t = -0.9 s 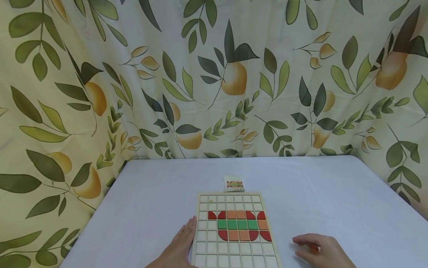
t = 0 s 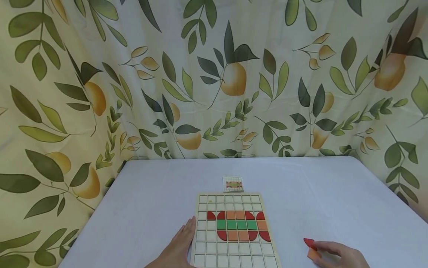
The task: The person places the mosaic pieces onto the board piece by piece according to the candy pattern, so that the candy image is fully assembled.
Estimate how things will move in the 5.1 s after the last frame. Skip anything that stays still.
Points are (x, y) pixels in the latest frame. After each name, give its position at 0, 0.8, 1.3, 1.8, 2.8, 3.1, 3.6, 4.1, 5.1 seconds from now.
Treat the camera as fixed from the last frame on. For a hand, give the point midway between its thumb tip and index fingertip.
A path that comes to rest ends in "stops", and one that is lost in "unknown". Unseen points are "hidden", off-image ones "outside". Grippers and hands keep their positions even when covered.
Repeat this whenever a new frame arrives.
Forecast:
orange square mosaic tile: (313, 255) (313, 256) (312, 256) (303, 253) (275, 232) (267, 229) (253, 225) (241, 219) (219, 216)
right hand: (318, 252) (320, 257) (318, 256) (308, 251) (281, 231) (274, 228) (260, 224) (247, 218) (226, 216)

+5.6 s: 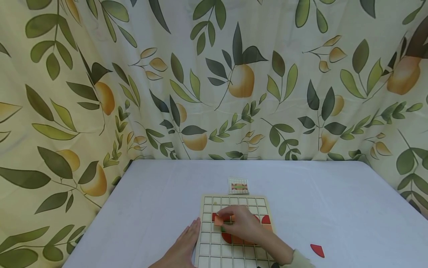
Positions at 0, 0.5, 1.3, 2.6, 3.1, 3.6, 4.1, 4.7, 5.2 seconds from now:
right hand: (227, 221) (225, 223) (224, 225) (262, 226) (284, 235) (307, 241) (320, 248) (319, 244) (320, 245)

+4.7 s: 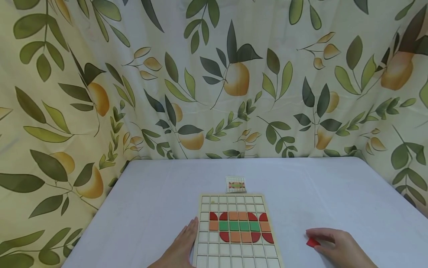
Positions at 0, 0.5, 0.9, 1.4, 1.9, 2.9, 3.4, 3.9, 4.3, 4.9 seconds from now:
red quarter-circle mosaic tile: (312, 243) (312, 243) (305, 241) (292, 236) (281, 231) (252, 229) (237, 232) (224, 234) (222, 235) (216, 236)
right hand: (316, 241) (317, 241) (310, 239) (296, 234) (285, 229) (256, 227) (242, 230) (230, 235) (228, 235) (223, 234)

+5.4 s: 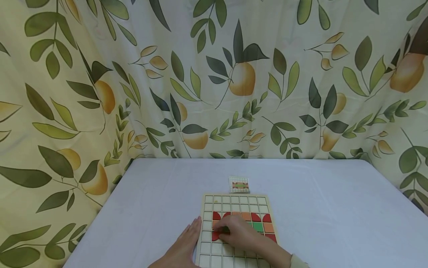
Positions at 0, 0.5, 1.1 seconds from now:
right hand: (223, 233) (226, 231) (283, 246)

